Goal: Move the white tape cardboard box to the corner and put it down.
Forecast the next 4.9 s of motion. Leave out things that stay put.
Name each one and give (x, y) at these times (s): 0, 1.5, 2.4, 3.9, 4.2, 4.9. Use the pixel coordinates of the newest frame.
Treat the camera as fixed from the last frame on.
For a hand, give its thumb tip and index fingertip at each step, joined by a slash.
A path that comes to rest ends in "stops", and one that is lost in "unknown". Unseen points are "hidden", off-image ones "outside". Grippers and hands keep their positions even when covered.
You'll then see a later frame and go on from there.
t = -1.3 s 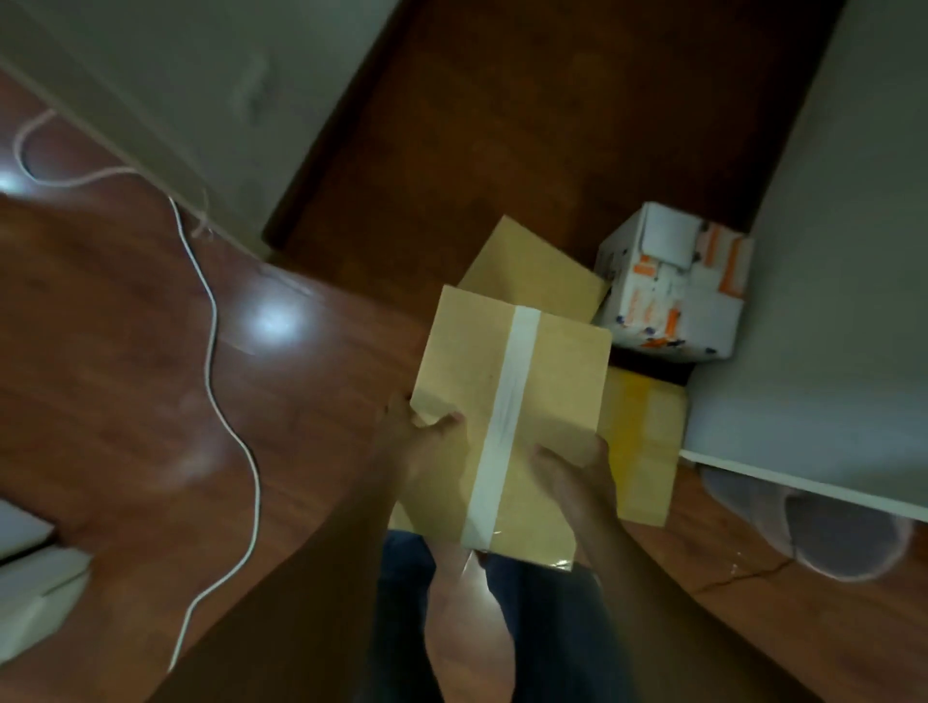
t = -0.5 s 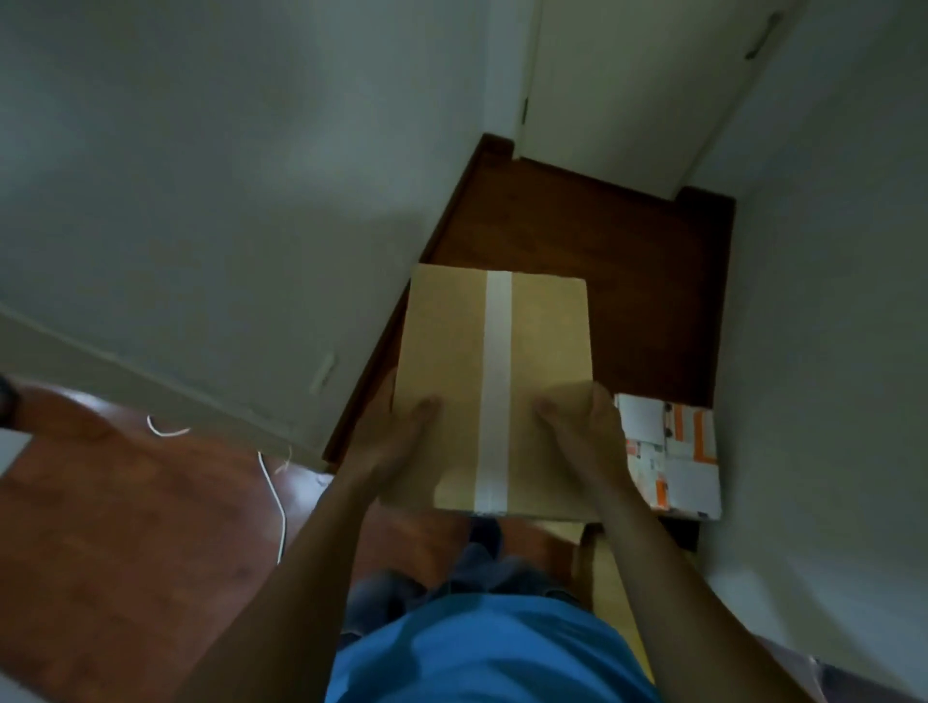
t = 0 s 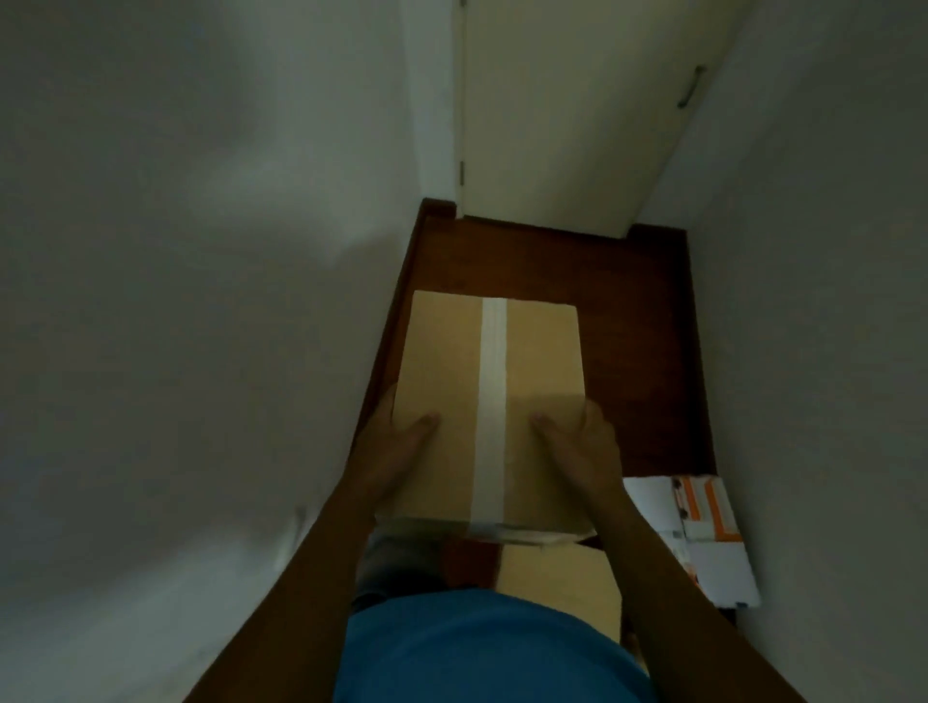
white tape cardboard box: (490, 415) (533, 59) (516, 113) (490, 272) (495, 262) (475, 236)
left hand: (437, 407)/(409, 380) (498, 71)/(477, 81) (512, 155)/(493, 181) unknown
right hand: (532, 410)/(579, 397) (559, 65)/(575, 70) (515, 118)/(496, 110) (470, 270)/(452, 263) (510, 300)/(474, 285) (488, 255)/(462, 228)

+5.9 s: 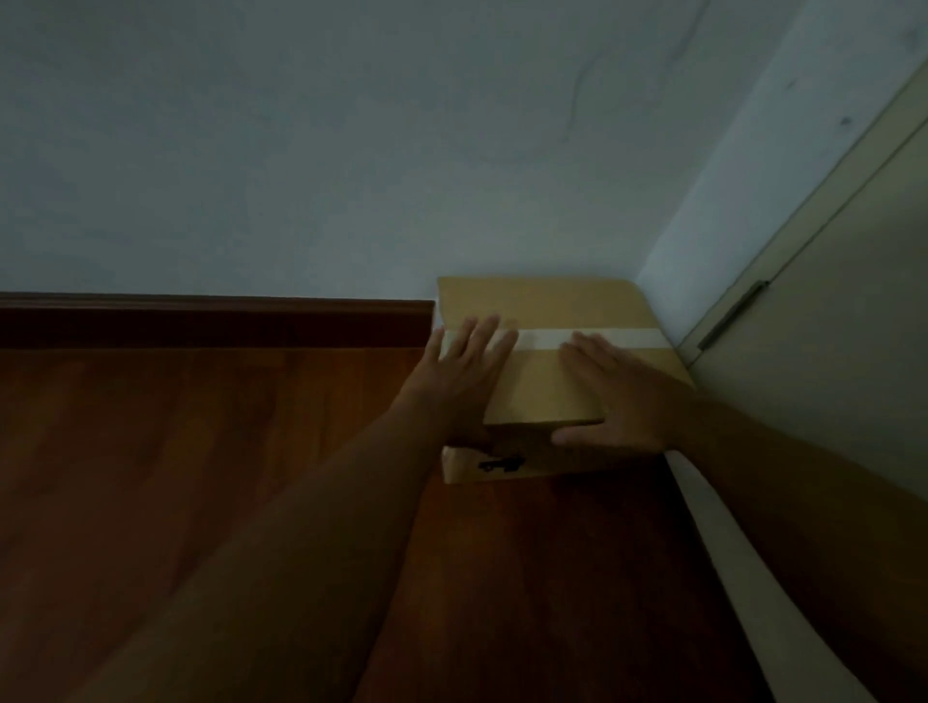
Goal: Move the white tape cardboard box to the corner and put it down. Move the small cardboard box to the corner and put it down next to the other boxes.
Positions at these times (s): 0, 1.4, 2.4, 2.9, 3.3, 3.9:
white tape cardboard box: (551, 370) hidden hidden (480, 362) stops
small plain cardboard box: hidden hidden hidden outside (129, 409) (261, 376)

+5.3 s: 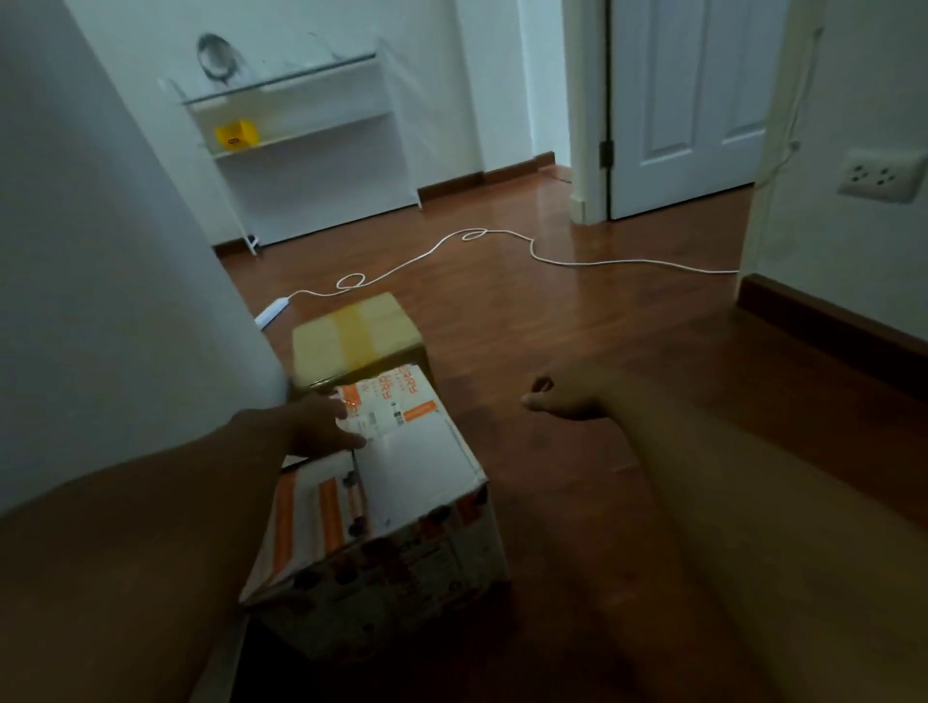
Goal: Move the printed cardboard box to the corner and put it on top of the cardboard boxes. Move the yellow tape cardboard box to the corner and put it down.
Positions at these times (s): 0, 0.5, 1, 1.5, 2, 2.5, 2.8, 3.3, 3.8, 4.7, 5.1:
white and orange printed box: (380, 500) (384, 481) (731, 446) outside hidden hidden hidden hidden hidden hidden hidden
yellow tape cardboard box: (357, 344) (357, 344) (357, 344) hidden hidden hidden hidden hidden hidden (360, 361) (373, 367)
left hand: (364, 437)/(343, 412) (374, 451)/(277, 436) (683, 426)/(647, 414) outside unknown
right hand: (519, 397)/(536, 393) (417, 457)/(452, 406) (792, 433)/(868, 404) outside unknown

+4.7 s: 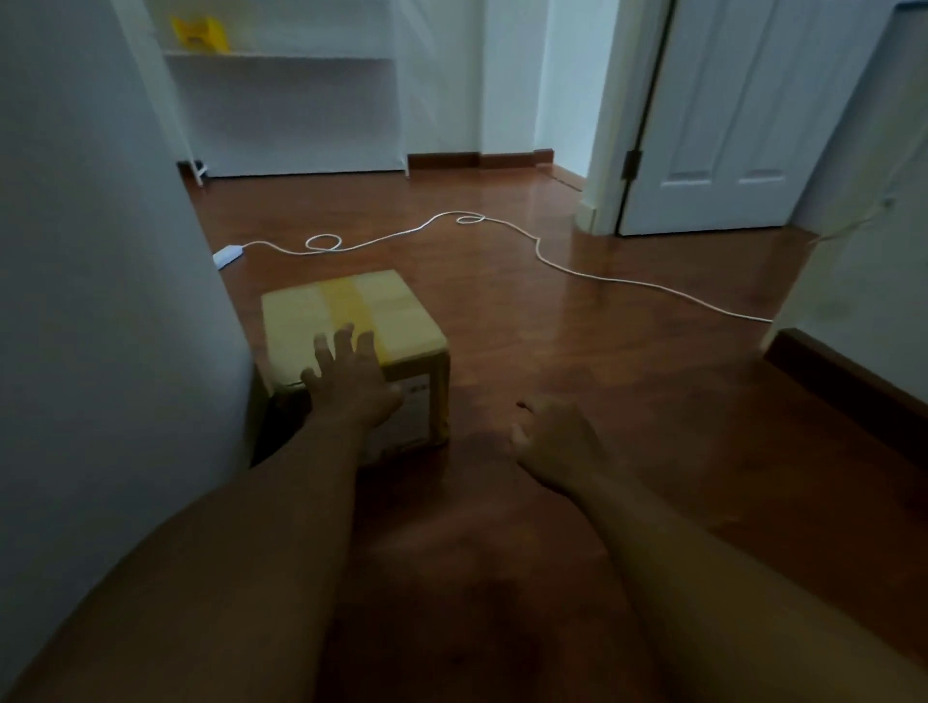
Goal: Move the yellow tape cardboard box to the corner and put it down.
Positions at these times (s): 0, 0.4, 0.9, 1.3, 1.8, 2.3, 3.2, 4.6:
yellow tape cardboard box: (357, 355) (366, 359) (396, 371) (462, 419) (644, 505) outside hidden hidden
left hand: (400, 389)/(371, 331) (404, 402)/(389, 387) (371, 375)/(379, 376) (399, 385)/(369, 363) (567, 466)/(517, 435) (831, 483)/(756, 433) unknown
right hand: (514, 427)/(520, 407) (468, 402)/(478, 391) (402, 413)/(427, 372) (533, 451)/(534, 410) (754, 526)/(818, 489) outside unknown

